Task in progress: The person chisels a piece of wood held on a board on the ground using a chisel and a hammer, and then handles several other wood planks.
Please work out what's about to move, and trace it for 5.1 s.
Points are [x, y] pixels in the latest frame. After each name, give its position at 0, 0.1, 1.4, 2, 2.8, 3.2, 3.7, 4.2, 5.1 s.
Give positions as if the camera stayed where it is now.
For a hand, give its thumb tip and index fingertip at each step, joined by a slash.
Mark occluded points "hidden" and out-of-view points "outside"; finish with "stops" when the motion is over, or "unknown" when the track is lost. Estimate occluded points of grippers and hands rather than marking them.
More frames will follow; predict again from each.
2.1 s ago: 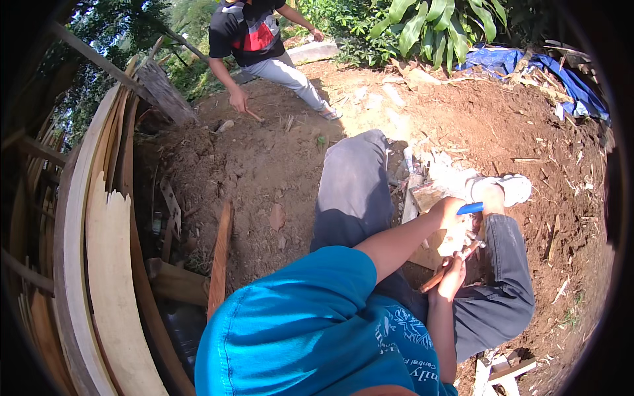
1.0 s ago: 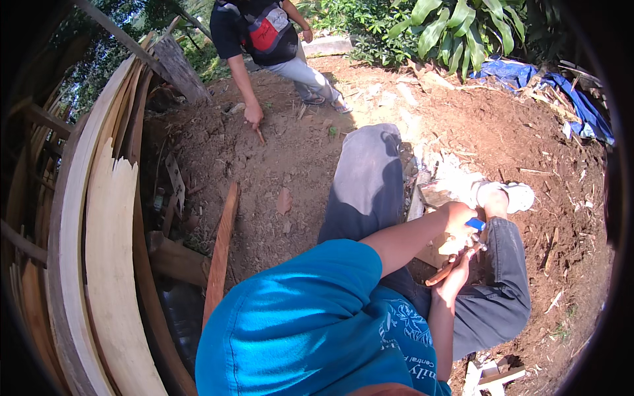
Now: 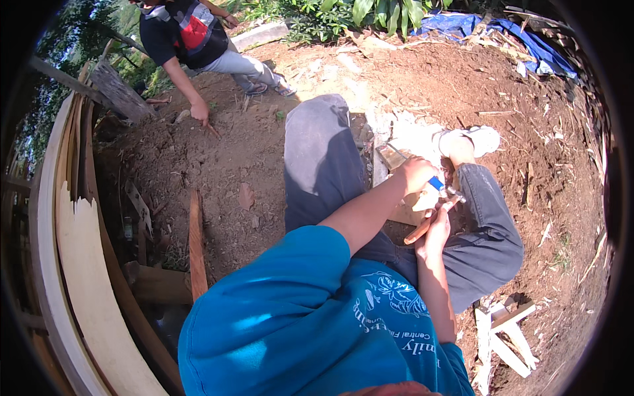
blue-handled chisel: [428, 178] [422, 175] [427, 168] [428, 169] [426, 170] [423, 168] [423, 169] [421, 170] [419, 166]
left hand: [426, 180]/[432, 177] [425, 180]/[429, 178] [434, 176]/[440, 170] [435, 174]/[443, 170] [432, 176]/[440, 172] [430, 177]/[437, 171] [429, 175]/[435, 172] [429, 173]/[435, 169] [428, 172]/[433, 166]
right hand: [446, 205]/[436, 203] [443, 203]/[435, 199] [448, 210]/[441, 208] [448, 209]/[440, 206] [456, 212]/[448, 211] [438, 203]/[430, 203] [439, 206]/[431, 206] [444, 206]/[437, 207] [445, 204]/[437, 204]

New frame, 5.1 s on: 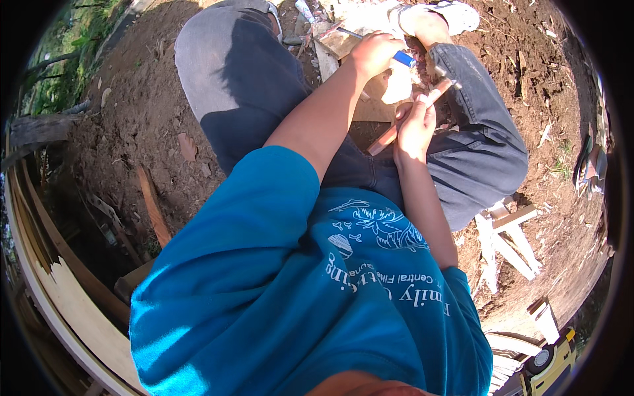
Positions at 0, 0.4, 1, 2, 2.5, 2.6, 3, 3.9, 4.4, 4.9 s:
blue-handled chisel: [379, 49] [378, 47] [381, 47] [377, 46] [370, 45] [375, 46] [375, 47] [373, 44] outside [384, 49]
hammer with wooden handle: [412, 116] [400, 114] [417, 114] [558, 329] [554, 373] [555, 367] [502, 168] [424, 112] [426, 115] [418, 118]
left hand: [393, 54]/[398, 47] [392, 55]/[400, 48] [392, 54]/[397, 49] [388, 50]/[380, 48] [387, 51]/[375, 47] [391, 55]/[378, 51] [390, 62]/[390, 54] [383, 50]/[393, 43] [357, 1]/[350, 4] [397, 59]/[400, 50]
right hand: [423, 96]/[412, 95] [404, 95]/[396, 97] [421, 93]/[411, 96] [561, 323]/[563, 320] unknown

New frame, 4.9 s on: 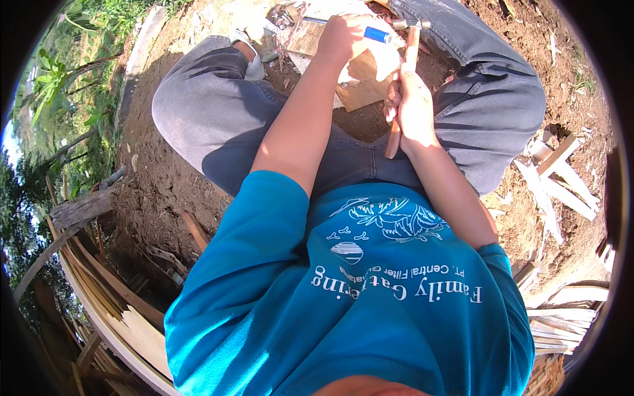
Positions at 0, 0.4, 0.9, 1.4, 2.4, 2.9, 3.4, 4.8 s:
hammer with wooden handle: [405, 87] [405, 87] [411, 83] [389, 91] [396, 87] [415, 91] [413, 91] [385, 91]
left hand: [367, 33]/[365, 23] [357, 22]/[366, 17] [350, 26]/[351, 14] [355, 20]/[361, 18] outside [364, 25]/[362, 22] [356, 26]/[356, 20] [340, 29]/[331, 19]
right hand: [406, 67]/[395, 78] [405, 66]/[396, 79] [413, 62]/[398, 71] [383, 72]/[379, 88] [390, 68]/[383, 78] [420, 63]/[409, 74] [418, 63]/[409, 75] [374, 76]/[370, 88]

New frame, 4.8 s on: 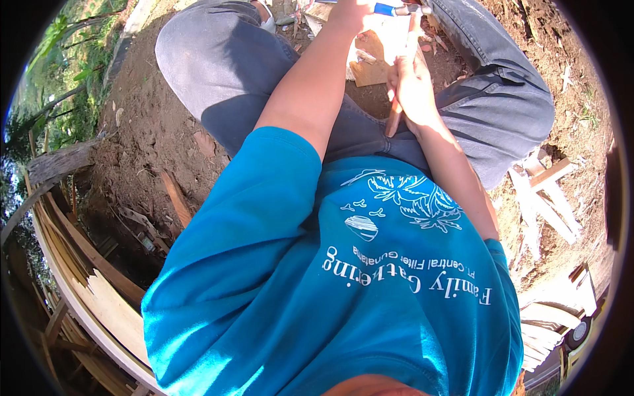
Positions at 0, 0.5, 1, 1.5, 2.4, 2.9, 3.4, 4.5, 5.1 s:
hammer with wooden handle: [404, 70] [418, 71] [426, 77] [429, 71] [420, 73] [421, 73] [423, 74] [406, 68] [418, 70]
left hand: [363, 9]/outside outside [368, 13]/[356, 1] [370, 10]/[361, 1] outside [363, 9]/[356, 4] [368, 9]/outside [359, 7]/[351, 4] outside
right hand: [397, 53]/[390, 65] [424, 50]/[412, 54] [435, 53]/[420, 59] [426, 49]/[411, 55] [424, 50]/[413, 56] [426, 51]/[415, 57] [432, 48]/[419, 54] [402, 46]/[394, 55] [421, 50]/[411, 54]

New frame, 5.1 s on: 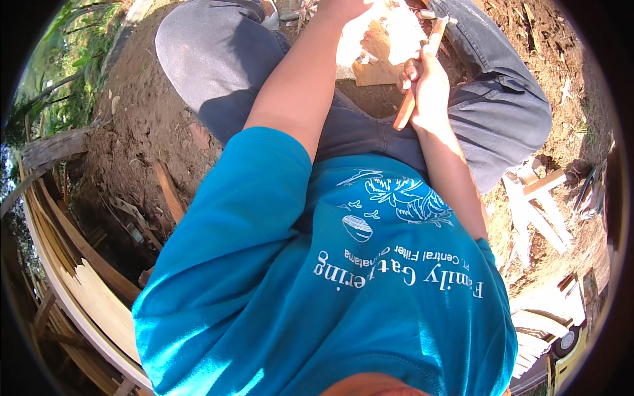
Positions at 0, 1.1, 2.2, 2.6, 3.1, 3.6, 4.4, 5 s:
blue-handled chisel: hidden outside [376, 4] [372, 7] [373, 11] [373, 4] outside outside
hammer with wooden handle: [420, 72] [414, 68] [431, 70] [426, 63] [418, 64] [414, 68] [424, 62] [400, 61]
left hand: outside [354, 3]/outside outside outside [390, 18]/[397, 7] [393, 14]/[397, 4] [390, 2]/outside outside
right hand: [425, 53]/[414, 56] [414, 46]/[403, 53] [443, 45]/[427, 55] [429, 44]/[416, 56] [420, 46]/[413, 56] [424, 47]/[412, 56] [425, 44]/[414, 54] [407, 44]/[399, 58]

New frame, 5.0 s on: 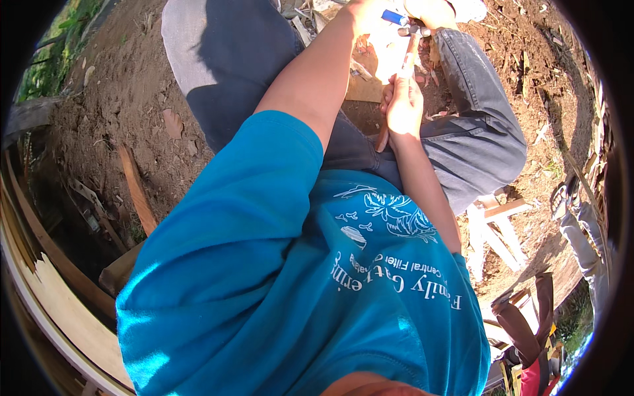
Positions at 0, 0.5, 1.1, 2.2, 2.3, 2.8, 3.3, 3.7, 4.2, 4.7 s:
blue-handled chisel: [371, 10] [352, 4] outside outside [319, 3] [346, 8] [410, 37] [419, 71] [374, 36] [349, 51]
hammer with wooden handle: [400, 87] [422, 92] [411, 89] [392, 83] [389, 81] [393, 82] [491, 93] [494, 125] [510, 258] [474, 233]
left hand: [395, 17]/[391, 12] outside outside [326, 5]/outside [326, 8]/[321, 5] [356, 19]/[352, 12] [422, 58]/[427, 53] [428, 93]/[458, 70] [393, 55]/[410, 36] [366, 67]/[380, 49]
right hand: [412, 73]/[400, 84] [427, 78]/[414, 81] [412, 74]/[399, 79] [394, 66]/[379, 78] [392, 64]/[376, 76] [403, 68]/[383, 77] [454, 82]/[476, 74] [451, 126]/[475, 117] [521, 248]/[514, 245] [475, 219]/[469, 228]

